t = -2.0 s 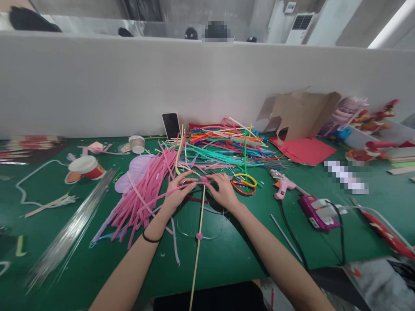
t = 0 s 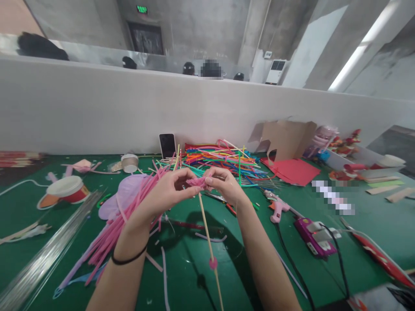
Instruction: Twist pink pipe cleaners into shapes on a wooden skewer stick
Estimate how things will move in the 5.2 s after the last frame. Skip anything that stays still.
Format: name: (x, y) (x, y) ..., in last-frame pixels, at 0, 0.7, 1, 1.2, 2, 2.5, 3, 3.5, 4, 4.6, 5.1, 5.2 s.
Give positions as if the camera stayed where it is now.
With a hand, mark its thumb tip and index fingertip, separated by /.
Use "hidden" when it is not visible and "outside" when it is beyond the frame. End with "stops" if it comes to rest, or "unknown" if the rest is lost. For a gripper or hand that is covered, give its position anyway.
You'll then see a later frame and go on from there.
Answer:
wooden skewer with pink pipe cleaner and wire loops: (209, 244) (219, 239) (219, 239) (224, 237) (227, 242) (219, 240) (218, 237) (219, 240) (220, 243) (220, 239) stops
left hand: (203, 188)/(199, 187) (205, 185)/(204, 185) (209, 186)/(207, 186) (207, 185)/(202, 191) (213, 191)/(211, 189) (211, 185)/(209, 184) (206, 181)/(204, 185) (209, 182)/(207, 185) (211, 185)/(210, 187) (208, 192)/(210, 183) (206, 192)/(206, 188) (203, 190)/(203, 188)
right hand: (205, 180)/(207, 183) (210, 177)/(209, 180) (209, 176)/(208, 175) (213, 170)/(207, 175) (213, 179)/(209, 180) (212, 176)/(210, 174) (209, 176)/(203, 175) (210, 168)/(208, 177) (207, 179)/(208, 184) (211, 175)/(214, 183) stops

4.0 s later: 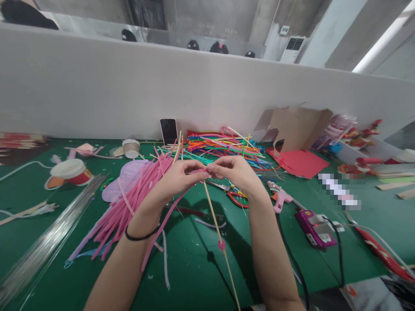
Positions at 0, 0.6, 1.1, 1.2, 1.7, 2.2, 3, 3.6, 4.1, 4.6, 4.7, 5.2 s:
wooden skewer with pink pipe cleaner and wire loops: (218, 232) (219, 228) (220, 229) (220, 228) (218, 231) (216, 224) (212, 224) (212, 222) (210, 222) (212, 225) (212, 224) (210, 232)
left hand: (212, 174)/(211, 175) (208, 181)/(210, 172) (206, 180)/(207, 176) (203, 179)/(203, 177) (201, 180)/(201, 177) unknown
right hand: (208, 167)/(209, 173) (212, 163)/(215, 172) (212, 167)/(214, 176) (213, 166)/(216, 175) (211, 172)/(212, 175) (218, 166)/(219, 170) (214, 166)/(215, 168) (216, 165)/(215, 167) (217, 164)/(217, 166) (221, 164)/(219, 163) (221, 161)/(219, 161) (214, 168)/(210, 169)

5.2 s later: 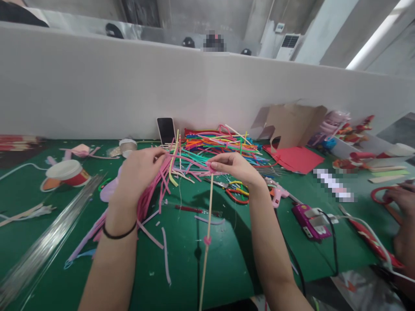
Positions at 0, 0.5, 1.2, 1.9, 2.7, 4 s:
wooden skewer with pink pipe cleaner and wire loops: (209, 228) (206, 230) (190, 242) (173, 218) (160, 210) (191, 243)
left hand: (170, 158)/(171, 156) (183, 162)/(184, 162) (179, 161)/(176, 153) (161, 135)/(151, 113) (179, 151)/(178, 156) (195, 183)/(191, 189)
right hand: (211, 165)/(207, 166) (202, 170)/(204, 174) (196, 186)/(193, 185) (201, 173)/(201, 170) (205, 156)/(197, 156) (202, 177)/(196, 180)

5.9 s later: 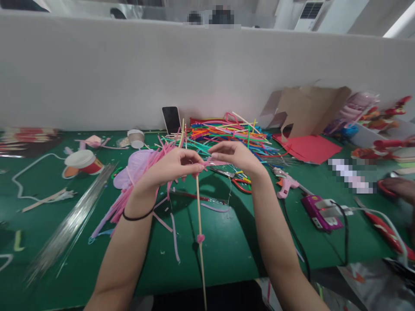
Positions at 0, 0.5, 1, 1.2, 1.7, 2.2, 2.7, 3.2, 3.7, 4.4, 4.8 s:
wooden skewer with pink pipe cleaner and wire loops: (200, 225) (209, 217) (196, 217) (195, 215) (177, 203) (179, 206) (186, 209) (188, 210) (195, 208) (206, 210) (201, 206)
left hand: (206, 168)/(205, 169) (203, 163)/(203, 149) (197, 161)/(198, 145) (194, 161)/(195, 145) (180, 140)/(180, 146) (190, 150)/(188, 151) (188, 153)/(188, 153) (187, 152)/(189, 151) (190, 147)/(191, 150) (192, 152)/(191, 157) (183, 144)/(184, 150)
right hand: (212, 156)/(210, 153) (201, 149)/(202, 154) (200, 150)/(201, 156) (201, 149)/(202, 155) (207, 140)/(199, 150) (201, 149)/(199, 154) (200, 151)/(199, 157) (201, 151)/(199, 157) (203, 146)/(202, 152) (201, 148)/(200, 154) (205, 144)/(202, 147)

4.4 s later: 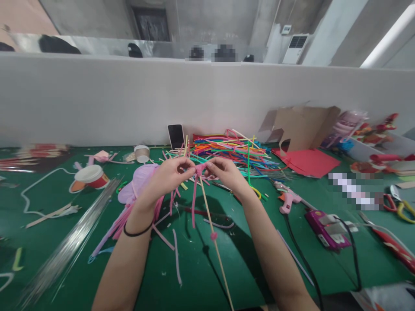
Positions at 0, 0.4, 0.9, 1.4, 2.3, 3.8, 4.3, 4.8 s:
wooden skewer with pink pipe cleaner and wire loops: (211, 225) (206, 221) (200, 224) (201, 229) (203, 234) (212, 235) (210, 228) (177, 183)
left hand: (198, 168)/(197, 172) (189, 160)/(190, 166) (192, 157)/(195, 160) (188, 162)/(192, 158) (203, 176)/(201, 177) (204, 174)/(203, 177) (198, 164)/(198, 168) (205, 174)/(209, 164)
right hand: (206, 163)/(204, 169) (209, 160)/(206, 163) (206, 156)/(196, 166) (211, 168)/(202, 159) (205, 172)/(205, 176) (206, 174)/(204, 173) (212, 166)/(209, 166) (225, 152)/(223, 151)

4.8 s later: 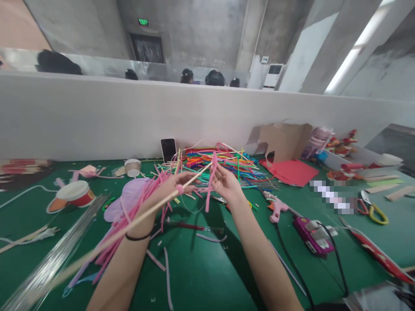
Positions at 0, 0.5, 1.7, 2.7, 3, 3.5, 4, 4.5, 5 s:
wooden skewer with pink pipe cleaner and wire loops: (170, 197) (141, 200) (145, 216) stops
scissors with red and yellow handles: (231, 204) (231, 204) (218, 205) (219, 202) (219, 201) (216, 207) (218, 204) (213, 205) (211, 207)
right hand: (216, 165)/(214, 164) (200, 180)/(199, 180) (215, 212)/(222, 210) (219, 209)/(219, 199) (215, 215)/(220, 197) (223, 215)/(217, 202) (224, 211)/(217, 201) (216, 214)/(212, 201) (216, 214)/(212, 202)

